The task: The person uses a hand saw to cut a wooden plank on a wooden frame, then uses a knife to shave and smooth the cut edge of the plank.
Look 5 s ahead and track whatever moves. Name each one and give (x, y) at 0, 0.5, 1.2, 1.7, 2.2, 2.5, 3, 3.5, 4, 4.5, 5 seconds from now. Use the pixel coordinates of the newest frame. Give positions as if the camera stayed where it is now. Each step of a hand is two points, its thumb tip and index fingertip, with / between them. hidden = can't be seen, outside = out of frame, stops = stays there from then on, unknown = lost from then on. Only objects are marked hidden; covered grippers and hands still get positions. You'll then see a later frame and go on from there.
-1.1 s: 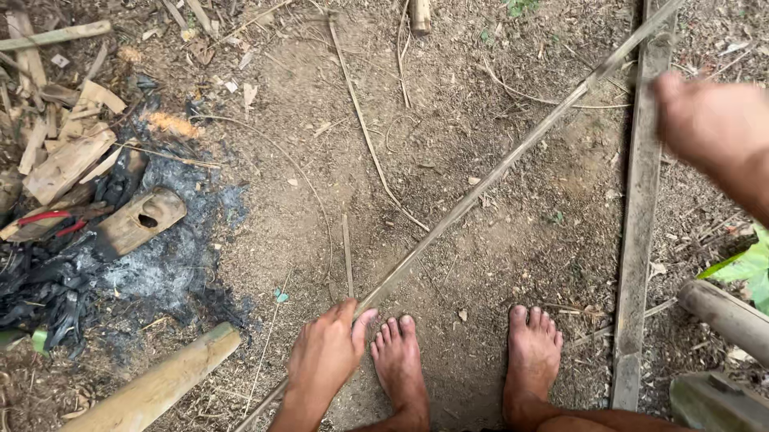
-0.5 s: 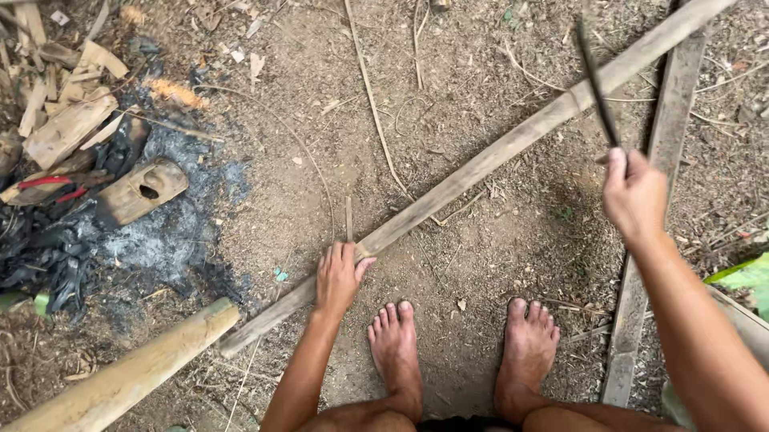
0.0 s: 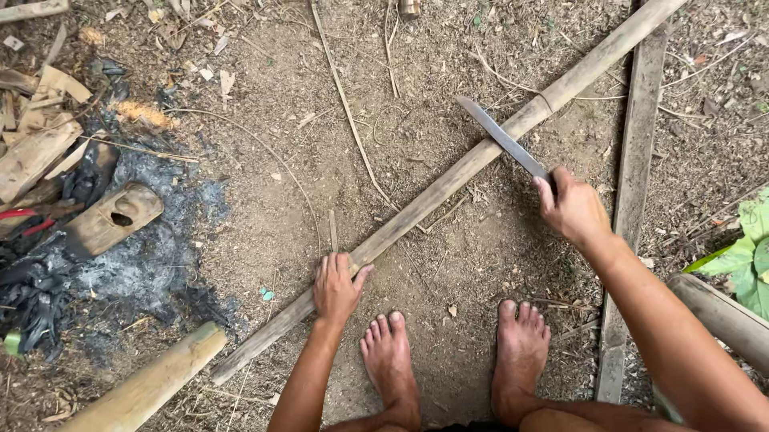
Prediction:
long steel knife: (511, 145) (543, 98) (495, 153) (537, 94) (559, 93) (549, 97) (527, 127) (525, 127) (520, 115) (540, 126) (592, 69)
right hand: (545, 174)/(562, 186) (555, 146)/(565, 165) (535, 166)/(552, 166) (561, 125)/(571, 153) (576, 121)/(595, 148) (571, 129)/(592, 149) (568, 140)/(585, 143) (562, 134)/(583, 136) (556, 153)/(572, 160) (567, 136)/(587, 137) (610, 115)/(619, 138)

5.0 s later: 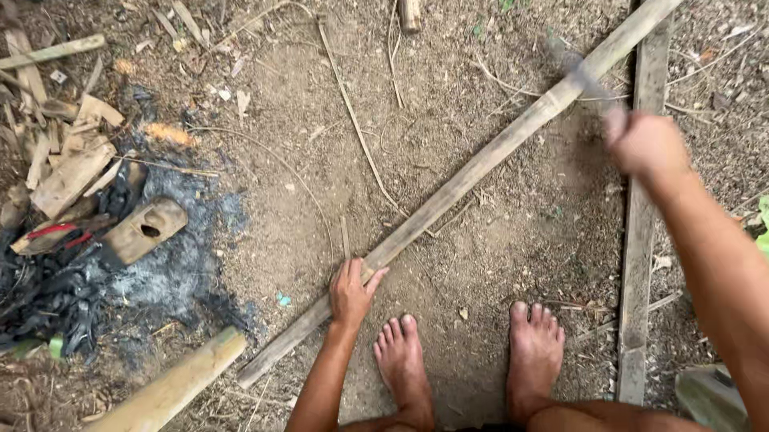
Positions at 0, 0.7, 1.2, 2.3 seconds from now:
long bamboo slat: (460, 184) (452, 192) (462, 195) (448, 205)
long steel knife: (585, 78) (532, 112) hidden (499, 177)
left hand: (385, 279)/(361, 270) (376, 276)/(361, 276) (376, 277)/(360, 279) (420, 262)/(394, 238)
right hand: (606, 119)/(619, 141) (558, 140)/(575, 157) (624, 83)/(646, 124) (525, 208)/(539, 216)

